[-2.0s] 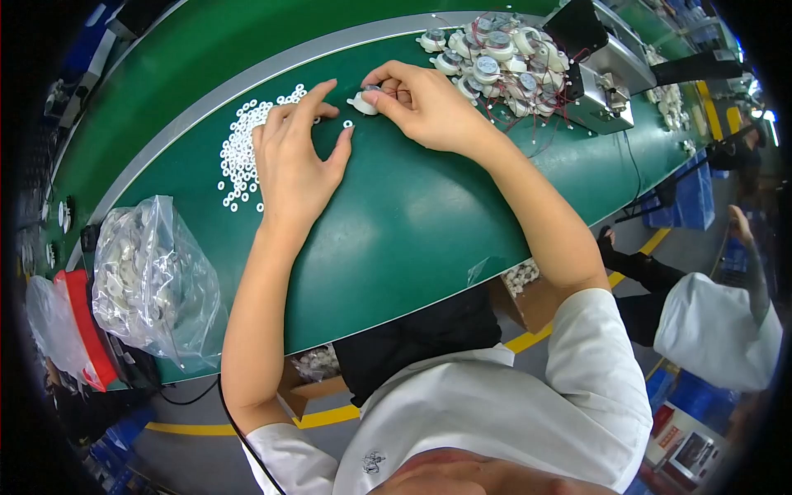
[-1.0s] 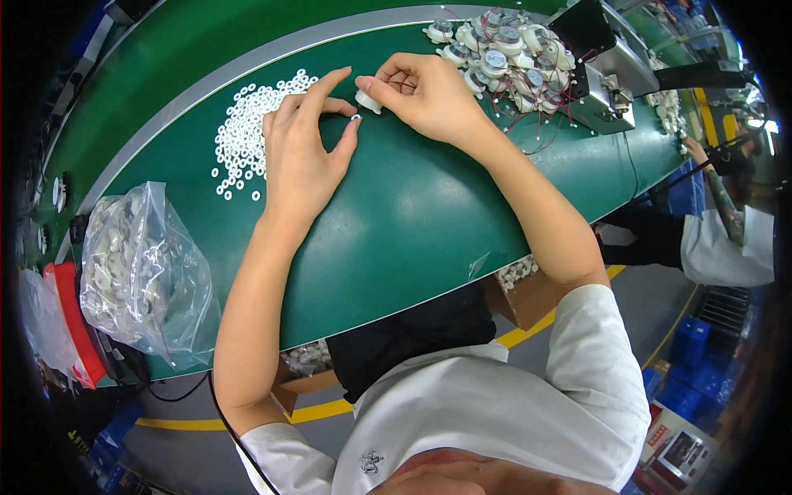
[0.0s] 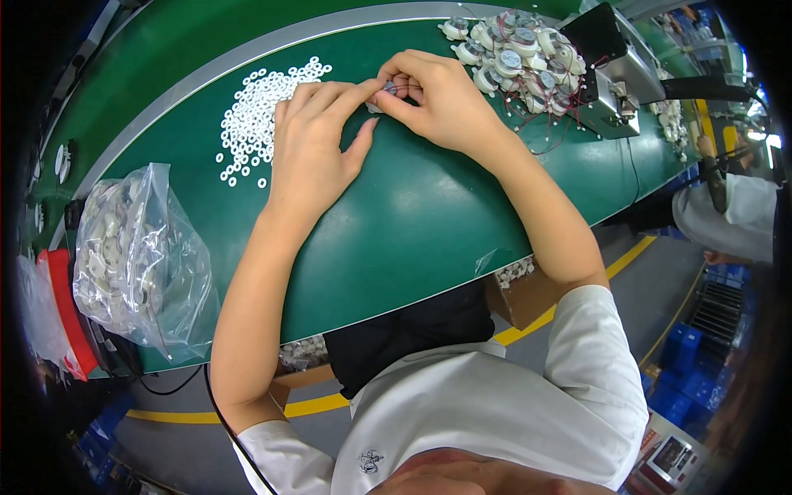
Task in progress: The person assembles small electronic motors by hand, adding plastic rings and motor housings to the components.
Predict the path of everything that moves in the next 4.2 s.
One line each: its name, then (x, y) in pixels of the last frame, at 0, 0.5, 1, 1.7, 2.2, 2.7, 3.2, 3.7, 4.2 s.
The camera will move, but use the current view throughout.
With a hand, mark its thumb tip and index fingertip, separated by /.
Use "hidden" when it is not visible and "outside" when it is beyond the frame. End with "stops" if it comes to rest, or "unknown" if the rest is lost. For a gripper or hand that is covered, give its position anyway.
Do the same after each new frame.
small white motor with wires: hidden hidden hidden hidden hidden (115, 261) (367, 320) (388, 153) (373, 184)
left hand: (366, 124)/(374, 85) (364, 129)/(372, 98) (371, 127)/(381, 84) (168, 243)/(158, 254) (163, 234)/(149, 226) (118, 272)/(103, 243) (319, 393)/(308, 171) (390, 164)/(387, 136) (369, 166)/(347, 173)
right hand: (371, 102)/(386, 85) (371, 112)/(377, 94) (431, 39)/(433, 28) (374, 104)/(368, 82) (369, 106)/(363, 82) (367, 106)/(363, 83) (401, 74)/(360, 104) (409, 112)/(414, 111) (413, 173)/(409, 135)

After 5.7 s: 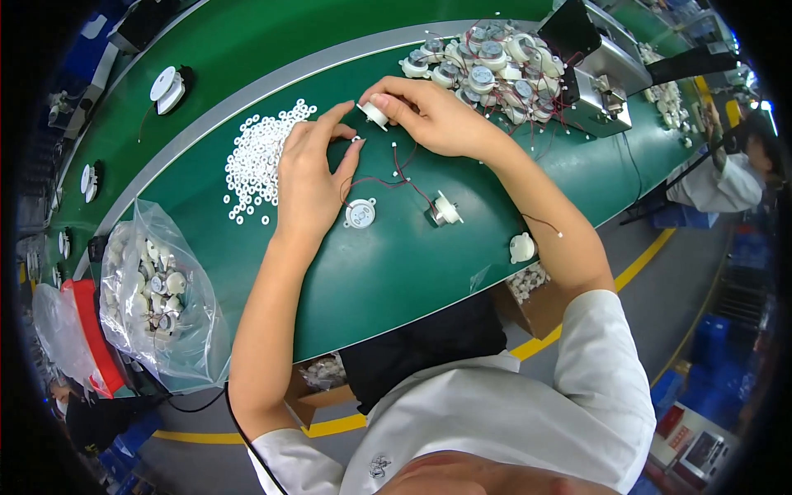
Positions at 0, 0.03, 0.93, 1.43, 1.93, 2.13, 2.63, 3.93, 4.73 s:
small white motor with wires: (375, 113) (376, 113) (366, 123) (364, 125) (366, 123) (368, 121) (426, 81) hidden hidden
small white motor with wires: (444, 210) (444, 210) (444, 210) (444, 210) (444, 210) (444, 210) (444, 210) (384, 117) (373, 101)
left hand: (354, 147)/(348, 106) (358, 147)/(351, 105) (366, 151)/(353, 105) (367, 152)/(362, 113) (367, 154)/(362, 124) (366, 154)/(359, 125) (351, 148)/(358, 107) (354, 151)/(336, 98) (394, 181)/(362, 143)
right hand: (372, 110)/(374, 103) (372, 110)/(375, 106) (359, 128)/(367, 111) (361, 129)/(362, 111) (365, 136)/(356, 118) (364, 132)/(360, 115) (424, 82)/(422, 62) (373, 117)/(387, 105) (371, 102)/(372, 88)

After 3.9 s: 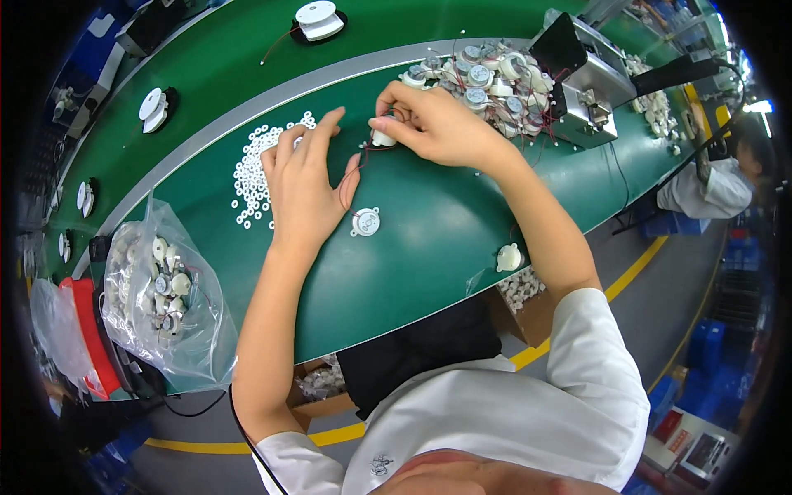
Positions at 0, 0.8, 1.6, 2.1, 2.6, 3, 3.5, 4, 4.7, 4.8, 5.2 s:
small white motor with wires: (385, 131) (374, 115) (370, 114) (367, 118) (364, 122) (361, 121) (362, 123) (362, 123) (431, 70) (432, 67) hidden
small white motor with wires: (366, 223) (366, 223) (366, 223) (366, 223) (366, 223) (366, 223) (366, 223) (366, 223) (394, 194) (398, 193) (409, 175)
small white plastic ring: hidden (329, 130) (351, 133) (358, 137) (358, 137) hidden hidden hidden hidden hidden hidden
left hand: (355, 163)/(340, 112) (393, 191)/(363, 155) (353, 147)/(339, 99) (355, 154)/(337, 105) (359, 149)/(341, 104) (359, 151)/(350, 109) (359, 152)/(357, 115) (362, 152)/(357, 120) (393, 217)/(387, 188) (391, 207)/(386, 184) (299, 159)/(308, 133)
right hand: (374, 131)/(387, 120) (372, 117)/(373, 103) (365, 112)/(379, 109) (361, 118)/(376, 113) (356, 122)/(372, 114) (357, 120)/(358, 108) (361, 123)/(356, 114) (361, 129)/(351, 115) (431, 73)/(433, 58) (432, 72)/(432, 52) (410, 197)/(399, 166)

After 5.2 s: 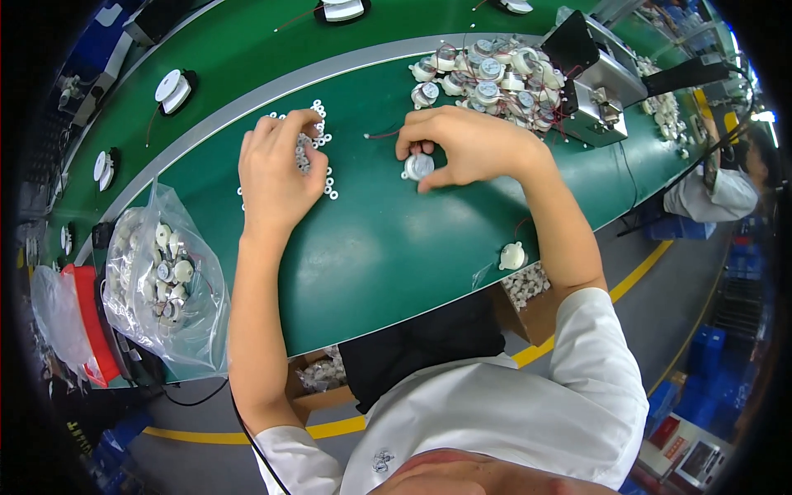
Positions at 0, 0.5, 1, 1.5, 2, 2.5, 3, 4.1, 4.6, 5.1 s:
small white motor with wires: (418, 166) (389, 133) (390, 128) (403, 129) (407, 129) (402, 128) (399, 126) (389, 131) (383, 127) (393, 124)
small white plastic ring: hidden (334, 142) (366, 144) (372, 145) (377, 146) (382, 143) (382, 143) hidden hidden hidden
left hand: (307, 147)/(317, 122) (329, 151)/(335, 125) (368, 152)/(360, 107) (376, 161)/(366, 104) (374, 153)/(370, 103) (384, 154)/(375, 99) (382, 154)/(377, 99) (377, 159)/(385, 124) (373, 158)/(380, 134) (370, 154)/(385, 132)
right hand: (418, 189)/(408, 158) (386, 140)/(389, 120) (382, 125)/(393, 120) (408, 145)/(399, 121) (405, 131)/(407, 117) (402, 135)/(397, 105) (401, 129)/(396, 112) (390, 133)/(387, 115) stops

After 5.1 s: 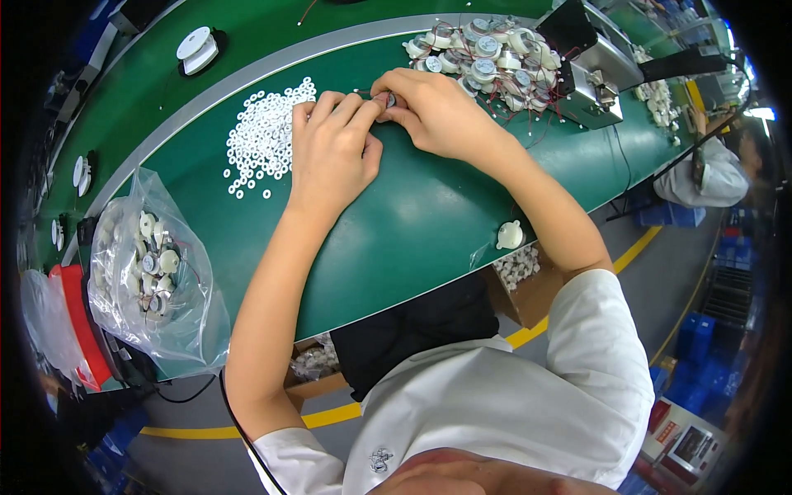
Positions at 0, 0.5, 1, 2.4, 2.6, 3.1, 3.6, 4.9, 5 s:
small white motor with wires: (510, 234) (510, 234) (510, 234) (474, 205) (418, 150) (413, 104) (382, 116) (367, 114) (365, 116)
left hand: (363, 133)/(379, 110) (355, 125)/(375, 101) (354, 125)/(375, 98) (292, 122)/(305, 95) (322, 122)/(331, 93) (336, 120)/(338, 101) (334, 133)/(340, 93) (358, 146)/(359, 103) (357, 144)/(358, 105)
right hand: (384, 113)/(380, 97) (383, 111)/(381, 99) (379, 111)/(374, 94) (466, 231)/(464, 199) (405, 180)/(406, 143) (378, 116)/(400, 97) (381, 126)/(382, 101) (362, 116)/(366, 101) (359, 118)/(364, 101)

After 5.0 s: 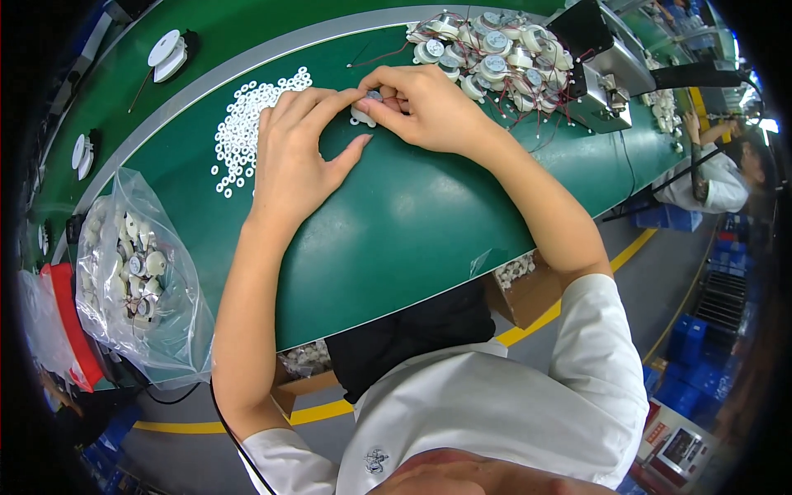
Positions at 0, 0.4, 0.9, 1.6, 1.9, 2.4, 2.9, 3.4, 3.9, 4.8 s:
small white motor with wires: (366, 109) (367, 113) (363, 117) (444, 29) hidden hidden hidden hidden hidden hidden
small white motor with wires: hidden hidden hidden hidden hidden (149, 276) (327, 209) (391, 113) (382, 122) (371, 100)
left hand: (356, 138)/(359, 97) (355, 139)/(362, 101) (354, 148)/(352, 116) (233, 256)/(227, 247) (164, 286)/(148, 271) (164, 275)/(135, 257) (330, 232)/(314, 182) (402, 127)/(389, 93) (299, 122)/(310, 89) (353, 135)/(350, 79)
right hand: (359, 111)/(365, 93) (359, 116)/(364, 97) (356, 126)/(361, 113) (440, 44)/(444, 27) (372, 123)/(374, 108) (355, 146)/(351, 127) (393, 197)/(321, 133) (403, 68)/(364, 78) (375, 137)/(384, 111) (362, 88)/(381, 93)

